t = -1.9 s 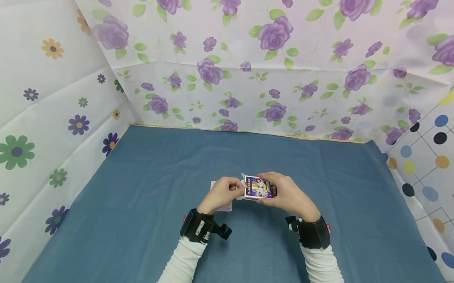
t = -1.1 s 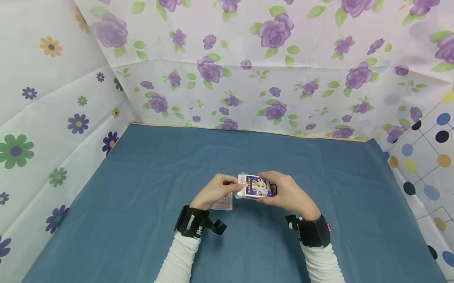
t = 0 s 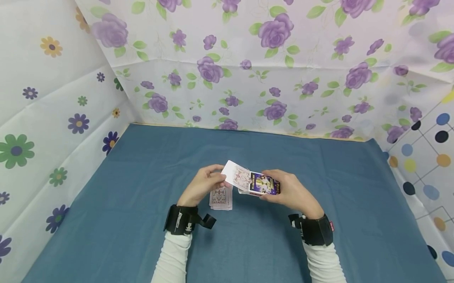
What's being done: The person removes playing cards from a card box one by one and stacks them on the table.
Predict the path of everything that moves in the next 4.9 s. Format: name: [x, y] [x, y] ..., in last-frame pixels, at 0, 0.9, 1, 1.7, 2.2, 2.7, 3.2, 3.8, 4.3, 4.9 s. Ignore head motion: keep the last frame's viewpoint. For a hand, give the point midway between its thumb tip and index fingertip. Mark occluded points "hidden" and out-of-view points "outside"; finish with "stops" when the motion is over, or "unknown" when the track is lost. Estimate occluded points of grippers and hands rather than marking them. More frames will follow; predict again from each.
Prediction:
red-backed playing card: [236, 175] [217, 186] [216, 187] [216, 191] [219, 191] [220, 193] [223, 197] stops
left hand: [224, 171] [210, 171] [209, 172] [209, 178] [210, 178] [211, 179] [214, 178] [244, 184] [242, 190] [229, 181]

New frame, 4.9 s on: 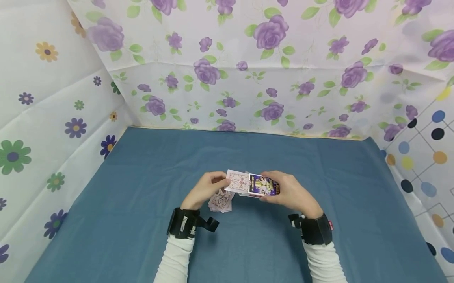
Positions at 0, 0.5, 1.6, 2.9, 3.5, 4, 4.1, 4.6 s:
red-backed playing card: [238, 182] [229, 177] [223, 197] [223, 205] stops
left hand: [228, 182] [218, 168] [216, 180] [242, 183] [241, 195] [241, 192] [240, 192] [231, 184]

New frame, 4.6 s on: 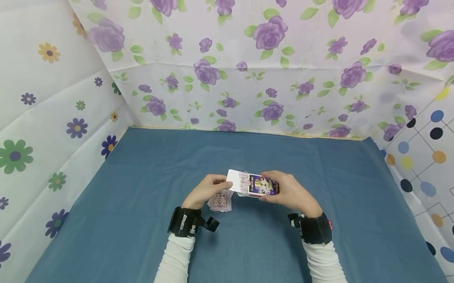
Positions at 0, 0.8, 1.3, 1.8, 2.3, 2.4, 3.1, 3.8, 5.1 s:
red-backed playing card: [239, 182] [222, 188] [220, 197] [220, 196] hidden hidden hidden [222, 201] [222, 201]
red-backed playing card: hidden hidden hidden hidden hidden hidden hidden [242, 181] [214, 185]
left hand: [231, 184] [212, 175] [212, 180] [210, 179] [243, 184] [244, 187] [244, 191] [234, 182] [211, 167]

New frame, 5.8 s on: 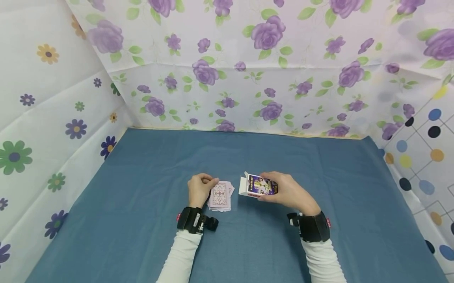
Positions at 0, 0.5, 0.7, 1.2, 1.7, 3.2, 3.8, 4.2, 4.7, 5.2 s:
red-backed playing card: hidden hidden hidden hidden [239, 185] [218, 182] [220, 196] [219, 195] [219, 200] [219, 200]
left hand: [214, 178] [233, 177] [240, 185] [239, 194] [236, 189] [208, 169] [214, 178] [212, 178] [225, 173] [239, 190]

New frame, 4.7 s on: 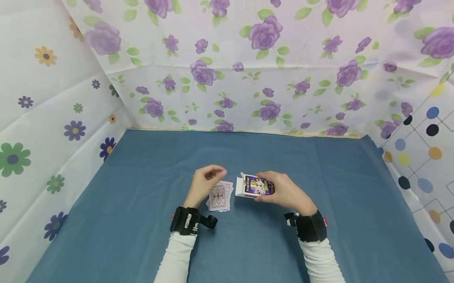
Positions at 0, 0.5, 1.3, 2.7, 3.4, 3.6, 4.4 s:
red-backed playing card: hidden hidden [235, 185] [214, 193] [216, 198] stops
left hand: [223, 173] [237, 190] [231, 189] [208, 180] [210, 177] [228, 176] [237, 194]

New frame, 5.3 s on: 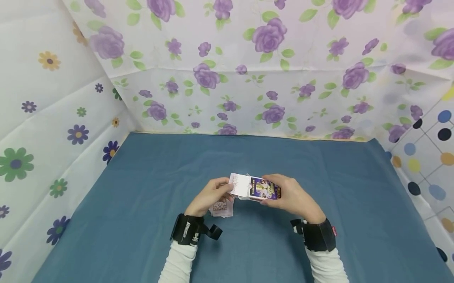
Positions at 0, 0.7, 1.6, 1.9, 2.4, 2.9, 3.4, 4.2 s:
red-backed playing card: [240, 185] [216, 187] [216, 198] [216, 198] [216, 203] stops
red-backed playing card: hidden hidden hidden hidden hidden hidden [245, 189] [230, 177]
left hand: [232, 186] [213, 176] [211, 187] [211, 188] [224, 182] [243, 197] [243, 194] [217, 173]

